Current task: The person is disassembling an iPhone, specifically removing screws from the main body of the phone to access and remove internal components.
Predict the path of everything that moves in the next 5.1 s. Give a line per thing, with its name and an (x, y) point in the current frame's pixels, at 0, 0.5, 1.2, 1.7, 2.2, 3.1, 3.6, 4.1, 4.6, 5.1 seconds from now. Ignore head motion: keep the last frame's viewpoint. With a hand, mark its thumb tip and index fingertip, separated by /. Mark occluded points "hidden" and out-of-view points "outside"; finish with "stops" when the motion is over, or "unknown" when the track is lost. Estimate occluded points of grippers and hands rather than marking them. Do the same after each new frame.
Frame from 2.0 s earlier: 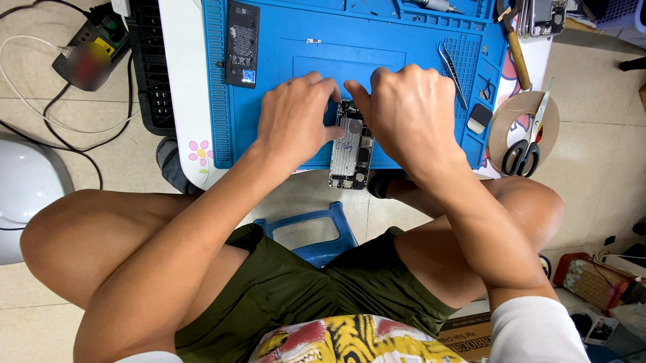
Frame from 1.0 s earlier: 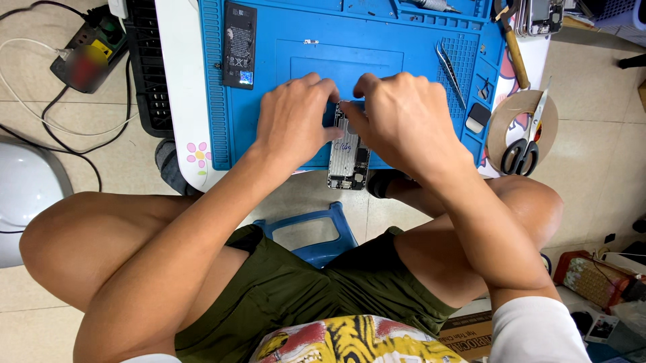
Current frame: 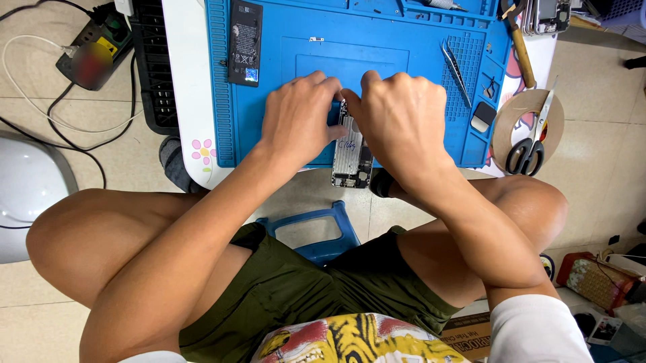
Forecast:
black phone battery: (245, 43) (245, 43) (245, 43) (245, 43) (245, 43) (245, 43) (245, 43) (245, 43) (250, 42) (274, 61)
light blue precision screwdriver: hidden (368, 98) hidden hidden hidden (444, 81) (438, 87) (448, 66) (414, 78) (453, 45)
left hand: (337, 133)/(335, 101) (347, 132)/(336, 100) (338, 131)/(337, 100) (338, 131)/(337, 99) (338, 132)/(337, 100) (342, 134)/(342, 103) (343, 132)/(343, 108) (290, 51)/(255, 25) (264, 70)/(224, 31) (277, 70)/(259, 62)
right hand: (351, 94)/(379, 102) (357, 104)/(367, 98) (362, 99)/(381, 98) (359, 97)/(383, 103) (358, 87)/(384, 100) (444, 69)/(453, 88) (435, 77)/(446, 94) (448, 73)/(460, 70) (419, 85)/(418, 71) (450, 50)/(456, 38)

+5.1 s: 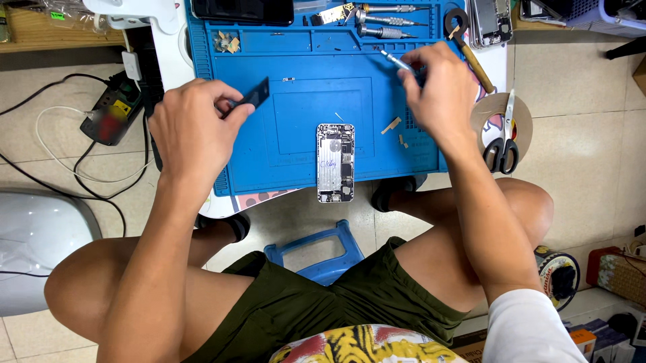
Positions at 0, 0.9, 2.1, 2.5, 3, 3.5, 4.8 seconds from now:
black phone battery: (248, 100) (274, 122) (269, 132) (258, 116) stops
light blue precision screwdriver: (403, 66) (452, 47) (441, 57) (448, 59) (436, 48) (429, 56) (360, 112)
left hand: (253, 106)/(236, 102) (271, 114)/(263, 116) (255, 110)/(248, 107) (276, 89)/(269, 75) (284, 80)/(277, 68) (269, 81)/(275, 64) (320, 122)/(319, 119)
right hand: (402, 70)/(406, 59) (452, 58)/(457, 54) (502, 105)/(504, 105) (437, 59)/(445, 52) (437, 60)/(445, 41) (435, 74)/(440, 50) (341, 126)/(341, 128)

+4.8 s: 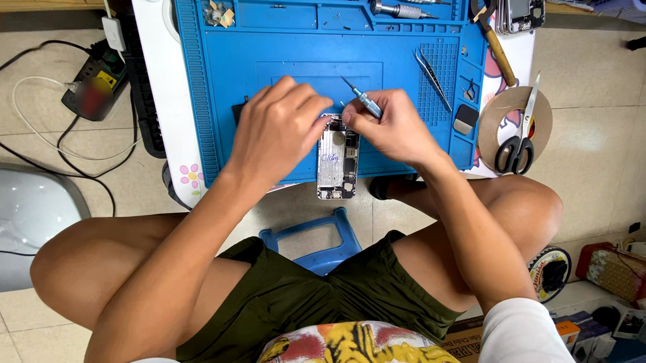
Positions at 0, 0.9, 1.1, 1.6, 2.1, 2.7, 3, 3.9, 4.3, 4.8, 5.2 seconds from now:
light blue precision screwdriver: (367, 102) (353, 109) (349, 112) (346, 110) (347, 115) (347, 113) (346, 111) (347, 110) (386, 79) (354, 116) (352, 113)
left hand: (324, 114)/(323, 111) (316, 148)/(316, 130) (315, 146)/(316, 125) (315, 147)/(315, 129) (317, 145)/(314, 130) (312, 141)/(311, 131) (314, 151)/(312, 127) (316, 145)/(316, 128) (304, 128)/(310, 138) (314, 132)/(314, 131) (317, 133)/(314, 133)
right hand: (346, 118)/(346, 120) (339, 122)/(340, 124) (339, 125)/(340, 127) (340, 124)/(345, 123) (343, 129)/(342, 121) (338, 128)/(338, 121) (338, 127)/(339, 122) (339, 128)/(339, 122) (387, 87)/(386, 75) (338, 131)/(341, 120) (340, 127)/(340, 121)

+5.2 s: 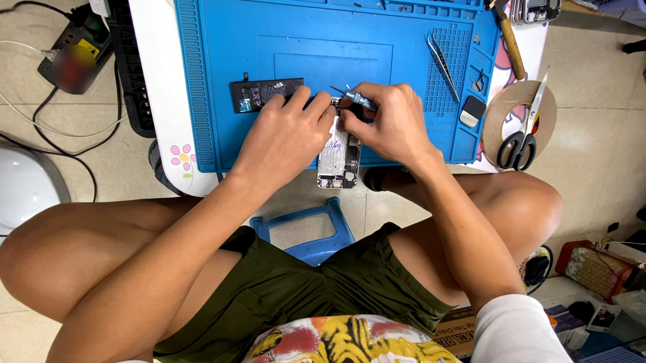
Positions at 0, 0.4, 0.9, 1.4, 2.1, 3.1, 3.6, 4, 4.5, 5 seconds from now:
light blue precision screwdriver: (359, 99) (358, 100) (358, 102) (356, 98) (355, 99) (386, 73) (360, 102) (362, 104) (366, 96) (371, 82)
left hand: (322, 118)/(319, 118) (324, 119)/(320, 116) (320, 118)/(320, 115) (321, 119)/(321, 112) (320, 134)/(324, 112) (312, 115)/(316, 119) (320, 130)/(319, 116) (321, 130)/(318, 117) (322, 125)/(317, 117) (309, 113)/(315, 119)
right hand: (346, 113)/(346, 107) (349, 112)/(347, 105) (346, 114)/(346, 105) (342, 113)/(344, 106) (345, 113)/(345, 109) (379, 78)/(378, 77) (350, 115)/(347, 106) (349, 117)/(345, 108) (350, 114)/(346, 101) (364, 97)/(369, 69)

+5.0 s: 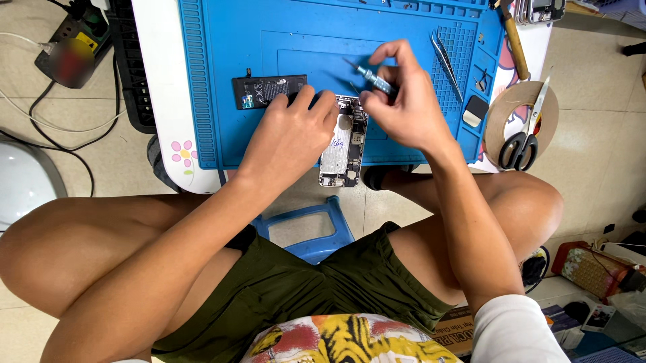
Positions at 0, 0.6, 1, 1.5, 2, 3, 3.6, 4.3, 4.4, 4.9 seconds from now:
light blue precision screwdriver: (376, 80) (347, 57) (348, 55) (410, 69) (416, 99) (411, 69) (425, 112) (417, 114) stops
left hand: (312, 110)/(318, 116) (322, 125)/(317, 121) (328, 135)/(324, 111) (333, 112)/(328, 111) (372, 87)/(376, 72) (340, 84)/(335, 80) (367, 104)/(359, 101) stops
right hand: (368, 95)/(373, 67) (345, 61)/(342, 48) (346, 60)/(344, 47) (405, 72)/(406, 58) (410, 101)/(412, 86) (416, 78)/(405, 62) (407, 110)/(411, 100) (399, 111)/(401, 105) stops

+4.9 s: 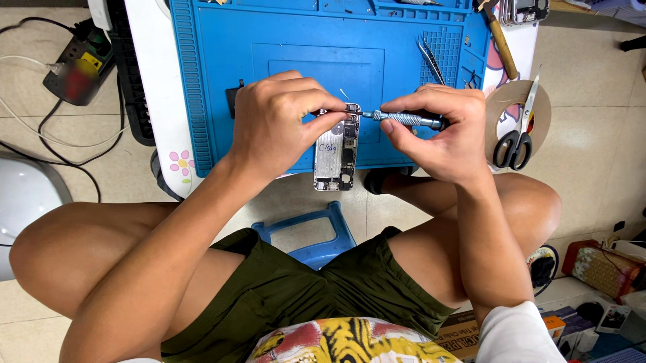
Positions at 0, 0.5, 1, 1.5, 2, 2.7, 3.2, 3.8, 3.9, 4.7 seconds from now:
light blue precision screwdriver: (400, 118) (400, 116) (399, 100) (412, 93) (437, 81) (449, 77) (456, 73) (449, 75) stops
small silver metal bracket: hidden hidden hidden (310, 92) (316, 95) (337, 96) (338, 91) hidden hidden hidden
left hand: (349, 111)/(343, 110) (344, 107)/(339, 110) (342, 98)/(339, 100) (323, 99)/(321, 86) (280, 87)/(294, 95) (331, 98)/(333, 101) (334, 97)/(343, 87) (300, 110)/(313, 132) (295, 108)/(311, 131) (302, 109)/(315, 130)
right hand: (385, 117)/(384, 111) (386, 121)/(407, 99) (392, 103)/(404, 94) (408, 93)/(419, 84) (435, 80)/(444, 72) (448, 76)/(456, 67) (455, 71)/(465, 63) (447, 71)/(458, 63) (445, 72)/(457, 64) (442, 74)/(453, 66)

